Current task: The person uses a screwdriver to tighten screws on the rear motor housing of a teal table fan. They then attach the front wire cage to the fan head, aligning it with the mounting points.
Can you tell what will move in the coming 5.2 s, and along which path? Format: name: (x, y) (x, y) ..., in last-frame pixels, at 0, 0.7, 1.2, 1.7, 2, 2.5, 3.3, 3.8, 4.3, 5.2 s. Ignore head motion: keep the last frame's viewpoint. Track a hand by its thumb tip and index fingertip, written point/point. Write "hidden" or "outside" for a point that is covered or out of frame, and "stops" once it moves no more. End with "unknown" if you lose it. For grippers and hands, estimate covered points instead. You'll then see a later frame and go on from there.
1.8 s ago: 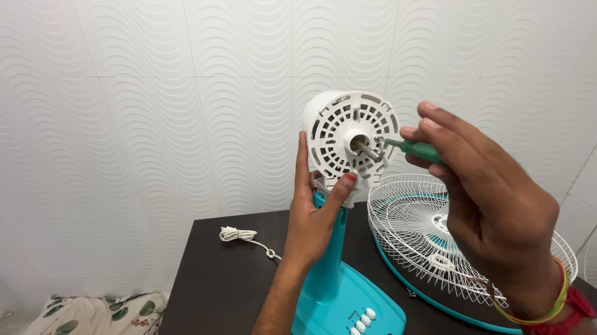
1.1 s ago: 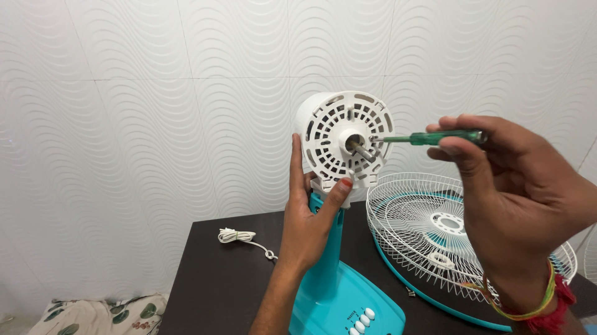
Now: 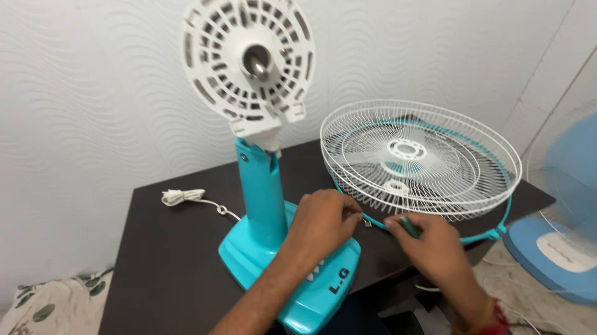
green-handled screwdriver: (409, 226) (386, 227) (398, 229) (402, 206) (366, 164) (315, 136) (332, 32) (297, 23) (295, 16) (301, 16)
small metal screw: hidden (367, 221) (370, 216) (353, 185) (299, 141) (249, 113) (251, 29) stops
teal table fan with white motor housing: (257, 151) (257, 151) (257, 151) (257, 151) (257, 151) (257, 151) (257, 151) (246, 143) stops
left hand: (358, 218)/(356, 214) (363, 222)/(361, 225) (363, 214)/(363, 216) (340, 190)/(346, 178) (279, 149)/(279, 130) (231, 133)/(224, 108) (244, 42)/(246, 21) (243, 41)/(239, 21) (245, 42)/(240, 30) (241, 41)/(237, 34)
right hand: (389, 225)/(395, 222) (372, 227)/(376, 231) (374, 222)/(374, 217) (358, 196)/(365, 183) (314, 152)/(315, 131) (265, 131)/(268, 115) (331, 37)/(342, 6) (307, 39)/outside (307, 25)/outside (315, 21)/outside

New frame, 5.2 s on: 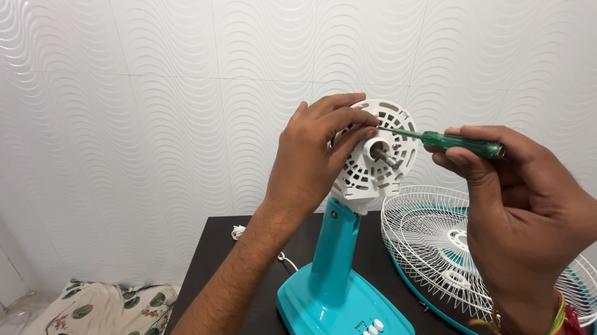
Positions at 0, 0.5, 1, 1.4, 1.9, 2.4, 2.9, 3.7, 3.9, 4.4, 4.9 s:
green-handled screwdriver: (446, 140) (438, 143) (435, 145) (432, 146) (433, 145) (435, 137) (423, 139) (427, 136) stops
left hand: (372, 136)/(368, 129) (370, 132)/(373, 125) (371, 135)/(371, 128) (373, 133)/(371, 129) (373, 135)/(373, 127) (374, 136)/(377, 126) (373, 136)/(374, 122) (377, 140)/(375, 124) (377, 138)/(376, 122) (375, 137)/(374, 121) (368, 130)/(369, 113)
right hand: (458, 148)/(467, 125) (447, 152)/(455, 126) (444, 152)/(449, 129) (438, 153)/(446, 132) (440, 152)/(444, 131) (432, 138)/(449, 118) (416, 150)/(437, 118) (436, 142)/(466, 123) (442, 140)/(475, 121) (448, 144)/(453, 116) (447, 143)/(467, 128)

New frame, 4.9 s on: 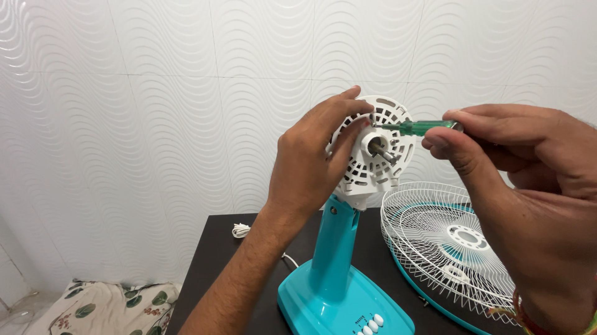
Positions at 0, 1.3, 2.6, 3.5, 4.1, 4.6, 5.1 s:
green-handled screwdriver: (419, 128) (416, 131) (445, 121) (435, 115) (448, 131) (418, 128) (417, 129)
left hand: (365, 125)/(366, 108) (373, 129)/(364, 117) (370, 130)/(363, 118) (368, 130)/(364, 118) (367, 131)/(364, 118) (365, 131)/(366, 116) (312, 125)/(305, 97)
right hand: (443, 136)/(463, 120) (439, 153)/(457, 132) (499, 102)/(507, 86) (473, 114)/(493, 98) (400, 133)/(408, 122) (378, 135)/(378, 117) (379, 136)/(378, 119)

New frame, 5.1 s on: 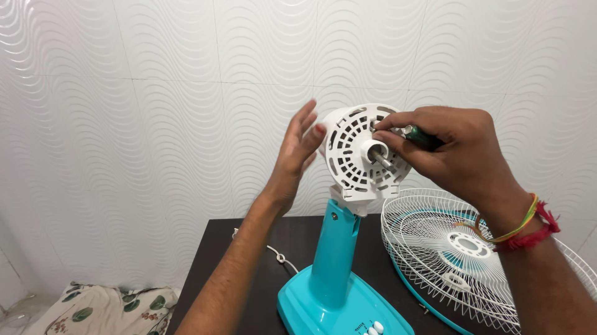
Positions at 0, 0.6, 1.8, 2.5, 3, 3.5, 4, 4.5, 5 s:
green-handled screwdriver: (421, 137) (426, 124) (424, 111) (430, 113) (421, 115) (436, 110) (457, 91) (437, 118) (422, 111)
left hand: (317, 131)/(309, 103) (316, 142)/(352, 146) (320, 148)/(351, 146) (326, 156)/(343, 147) (324, 156)/(340, 149) (322, 151)/(347, 144) (325, 158)/(337, 145) (322, 155)/(343, 149) (323, 154)/(336, 151)
right hand: (383, 143)/(383, 126) (386, 140)/(388, 127) (376, 137)/(382, 128) (384, 136)/(391, 133) (378, 134)/(389, 130) (387, 133)/(395, 130) (441, 71)/(424, 97) (382, 140)/(392, 128) (380, 136)/(393, 131)

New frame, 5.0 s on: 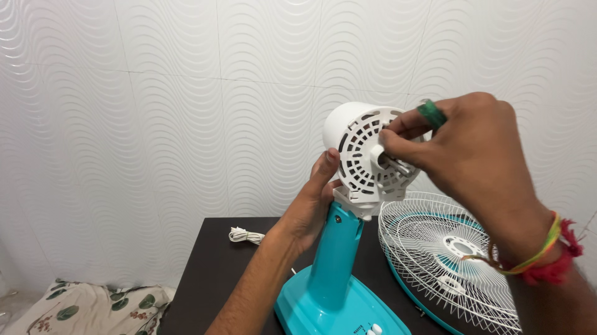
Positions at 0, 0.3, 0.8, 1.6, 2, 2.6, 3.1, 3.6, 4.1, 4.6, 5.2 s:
green-handled screwdriver: (432, 114) (454, 120) (449, 117) (464, 108) (470, 112) (458, 123) (443, 123) (442, 117) (438, 125) (460, 119) (481, 134)
small metal screw: (383, 131) (391, 131) (387, 131) (397, 130) (401, 122) (393, 129) (391, 129) (385, 128) (389, 127) (393, 125) (388, 129)
left hand: (330, 154)/(339, 151) (335, 156)/(343, 147) (332, 150)/(350, 151) (337, 150)/(349, 149) (333, 150)/(349, 157) (333, 146)/(356, 157) (333, 147)/(352, 151) (332, 147)/(346, 149) (333, 147)/(343, 146) stops
right hand: (388, 139)/(401, 134) (393, 137)/(404, 127) (398, 136)/(404, 126) (407, 129)/(411, 124) (413, 129)/(418, 119) (406, 140)/(408, 127) (396, 135)/(400, 120) (392, 130)/(401, 117) (394, 131)/(402, 120) (403, 127)/(407, 113) (480, 138)/(500, 110)

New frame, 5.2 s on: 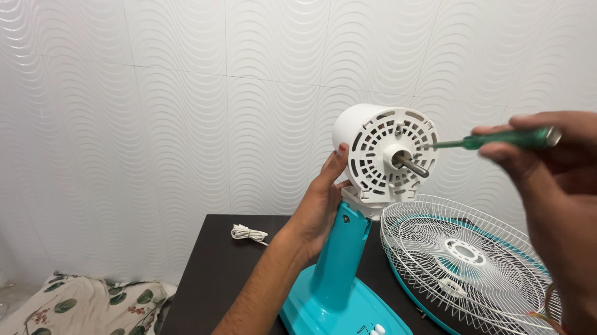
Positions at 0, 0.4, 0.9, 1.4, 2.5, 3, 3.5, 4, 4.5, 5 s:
green-handled screwdriver: (494, 140) (462, 159) (458, 160) (462, 156) (436, 159) (443, 158) (448, 144) (444, 151) (438, 155) (442, 146)
right hand: (493, 145)/(514, 117) (471, 165)/(493, 145) (465, 164)/(498, 151) (464, 161)/(498, 144) (456, 187)/(452, 166) (453, 179)/(471, 153) (479, 165)/(482, 136) (459, 170)/(471, 141) (462, 174)/(494, 152) (471, 161)/(489, 134)

